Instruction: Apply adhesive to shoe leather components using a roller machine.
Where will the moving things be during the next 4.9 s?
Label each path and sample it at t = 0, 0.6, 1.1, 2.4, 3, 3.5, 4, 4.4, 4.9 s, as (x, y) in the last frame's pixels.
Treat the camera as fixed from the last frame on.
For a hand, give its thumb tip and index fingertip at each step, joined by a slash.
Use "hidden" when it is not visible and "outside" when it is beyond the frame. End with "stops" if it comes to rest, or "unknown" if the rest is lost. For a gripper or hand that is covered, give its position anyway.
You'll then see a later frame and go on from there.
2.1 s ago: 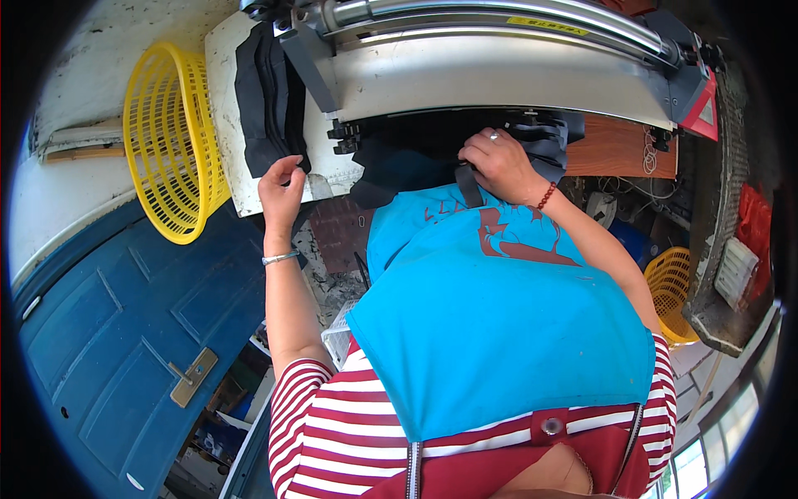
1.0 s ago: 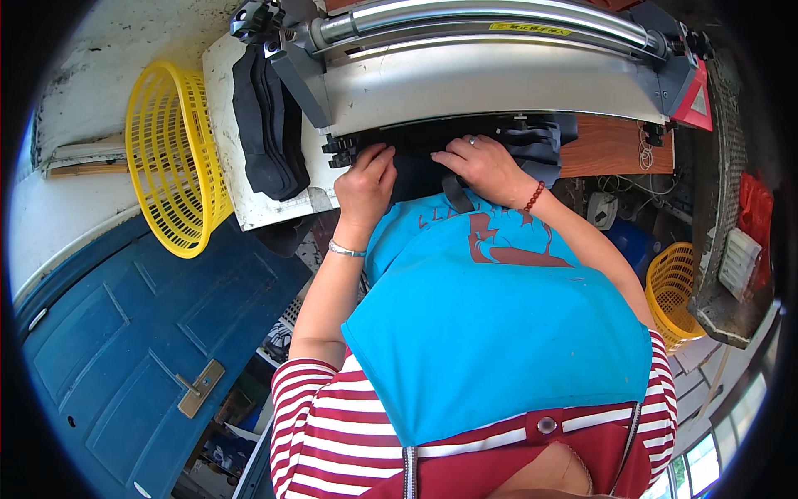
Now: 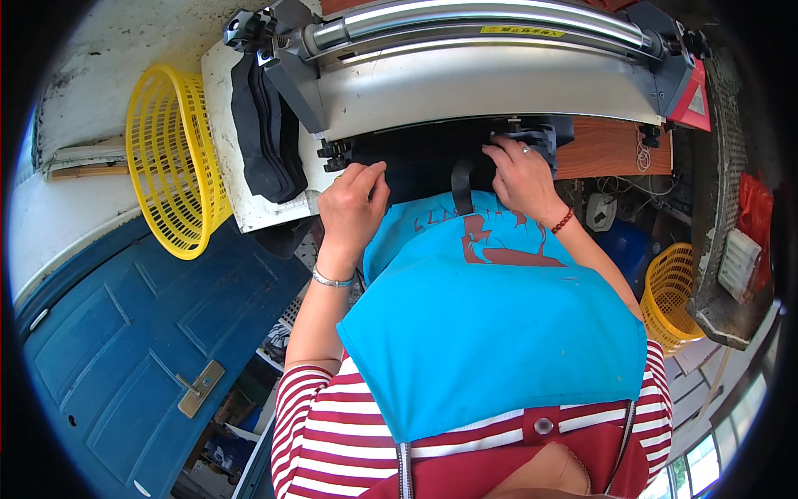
black leather piece: hidden hidden hidden hidden (435, 169) (427, 175) (447, 155) (457, 131) (490, 130)
right hand: (501, 173)/(487, 151) (502, 172)/(492, 156) (509, 172)/(500, 159) (502, 173)/(495, 163) (501, 170)/(493, 158) (463, 176)/(451, 157) (506, 168)/(506, 152) (604, 187)/(562, 106) (533, 173)/(530, 157)

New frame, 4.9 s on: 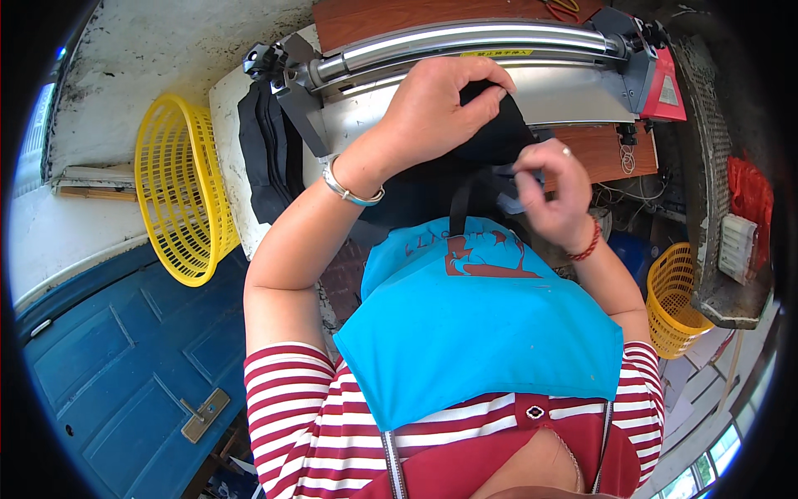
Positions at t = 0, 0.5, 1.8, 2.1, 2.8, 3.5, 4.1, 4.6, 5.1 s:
black leather piece: (471, 140) (471, 137) (478, 100) (483, 94) hidden hidden hidden hidden hidden
black leather piece: hidden hidden hidden (399, 197) (399, 197) (400, 195) (464, 102) (475, 90) (475, 90)
black leather piece: hidden hidden hidden hidden hidden hidden hidden (393, 199) (405, 185)
left hand: (492, 97)/(502, 90) (478, 90)/(486, 84) (441, 27)/(437, 40) outside outside outside (426, 23)/(408, 34) outside outside
right hand: (514, 176)/(508, 160) (510, 229)/(518, 233) (494, 91)/(494, 84) (444, 192)/(441, 181) (429, 192)/(418, 176) (432, 186)/(423, 181) (471, 78)/(472, 70) (426, 207)/(427, 197) (440, 175)/(442, 169)

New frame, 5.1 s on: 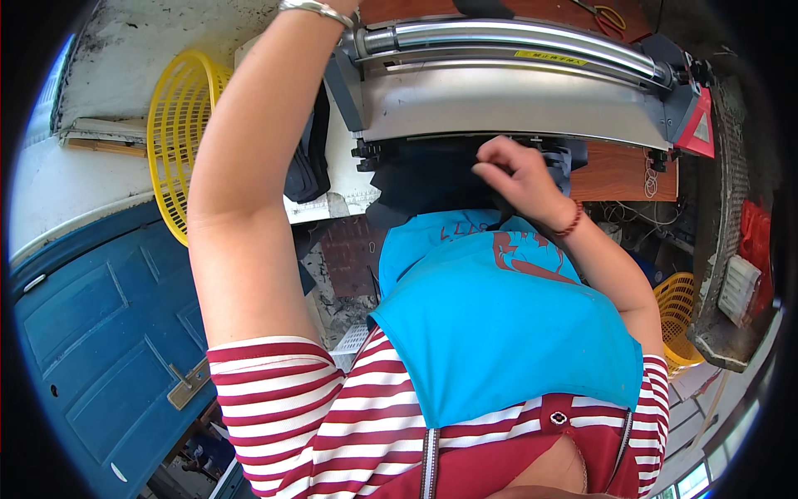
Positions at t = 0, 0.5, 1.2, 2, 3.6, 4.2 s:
black leather piece: (439, 175) (512, 113) hidden hidden hidden hidden
black leather piece: hidden hidden (418, 188) (425, 170) (425, 1) hidden
black leather piece: hidden hidden hidden hidden (465, 179) (516, 95)
left hand: outside (481, 15)/(459, 24) outside outside outside (463, 7)/(451, 12)
right hand: (476, 170)/(479, 165) (527, 89)/(533, 82) (453, 184)/(452, 176) (467, 177)/(469, 167) (493, 164)/(492, 151) (531, 107)/(532, 97)

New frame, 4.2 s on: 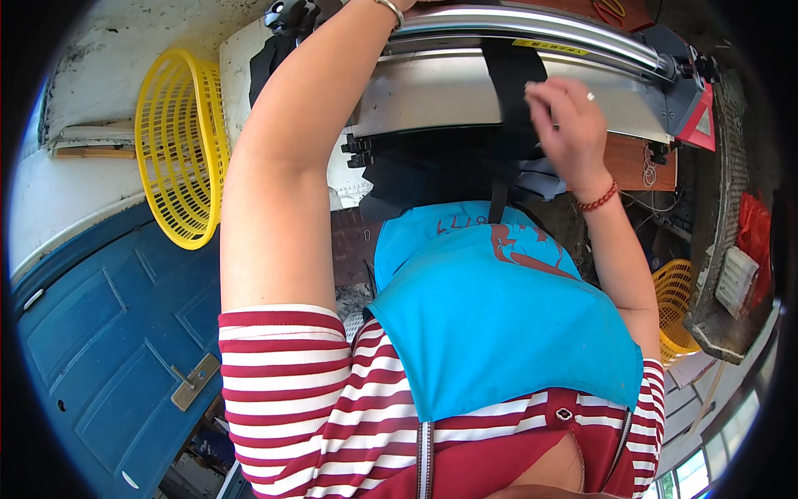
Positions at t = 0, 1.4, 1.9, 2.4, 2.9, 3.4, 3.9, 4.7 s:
black leather piece: (514, 87) outside hidden hidden hidden hidden hidden hidden
black leather piece: (421, 178) (510, 99) (524, 85) (504, 38) outside hidden hidden hidden
black leather piece: hidden hidden (414, 179) (414, 186) (503, 112) (505, 101) (492, 53) outside
black leather piece: hidden hidden hidden hidden hidden hidden (412, 182) (515, 111)
left hand: outside (479, 0)/(454, 7) outside outside outside outside outside (479, 4)/(454, 12)
right hand: (530, 99)/(531, 90) (526, 80)/(517, 89) (445, 191)/(451, 179) (442, 189)/(446, 186) (522, 104)/(523, 98) (517, 98)/(524, 94) (441, 172)/(444, 165) (527, 92)/(520, 100)

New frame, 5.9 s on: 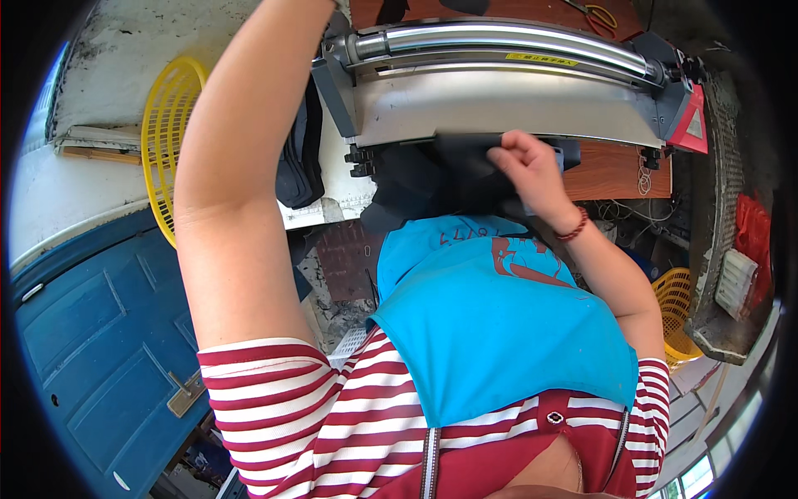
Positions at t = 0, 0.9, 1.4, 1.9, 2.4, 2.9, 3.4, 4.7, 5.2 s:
black leather piece: (471, 162) (479, 95) (479, 95) hidden hidden hidden hidden hidden hidden
black leather piece: hidden (413, 185) (453, 176) (497, 117) (475, 88) hidden hidden hidden hidden
bunch of black leather pieces: hidden hidden hidden (470, 8) (429, 8) outside (261, 69) (274, 88) (274, 88)
black leather piece: hidden hidden hidden hidden hidden (404, 190) (414, 195) (528, 94) hidden
right hand: (490, 156)/(490, 153) (444, 186)/(447, 171) (476, 162)/(476, 160) (517, 77)/(518, 84) (451, 198)/(457, 185) (435, 199)/(440, 197) (444, 201)/(449, 197) (492, 153)/(491, 142) (451, 182)/(444, 169)

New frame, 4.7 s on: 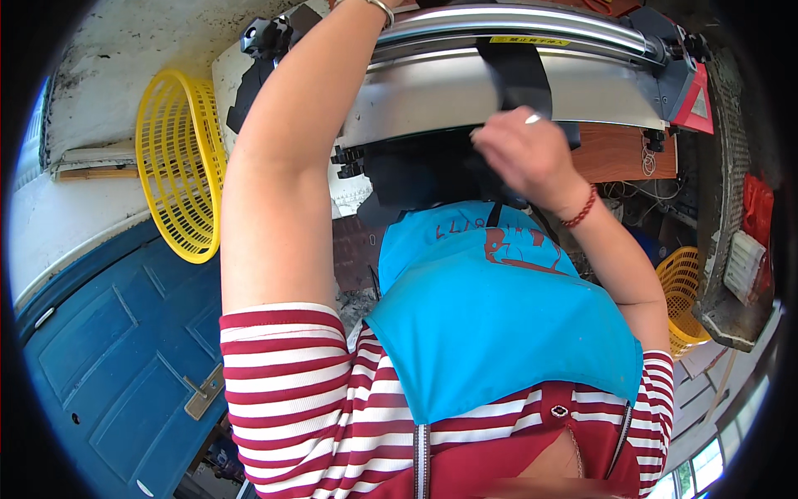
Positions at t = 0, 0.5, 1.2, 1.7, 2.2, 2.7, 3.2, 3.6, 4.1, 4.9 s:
black leather piece: (519, 80) hidden hidden hidden hidden outside hidden hidden hidden hidden
black leather piece: hidden (405, 178) (405, 178) (405, 178) (405, 178) (408, 181) (485, 100) (503, 81) (503, 81) hidden
black leather piece: hidden hidden hidden hidden hidden hidden hidden (406, 179) (407, 176) (511, 92)
right hand: (483, 145)/(481, 134) (446, 173)/(438, 159) (442, 169)/(435, 162) (432, 173)/(422, 158) (427, 174)/(416, 157) (431, 180)/(430, 168) (489, 70)/(495, 66) (467, 156)/(477, 148) (432, 174)/(432, 163) (523, 73)/(524, 65)

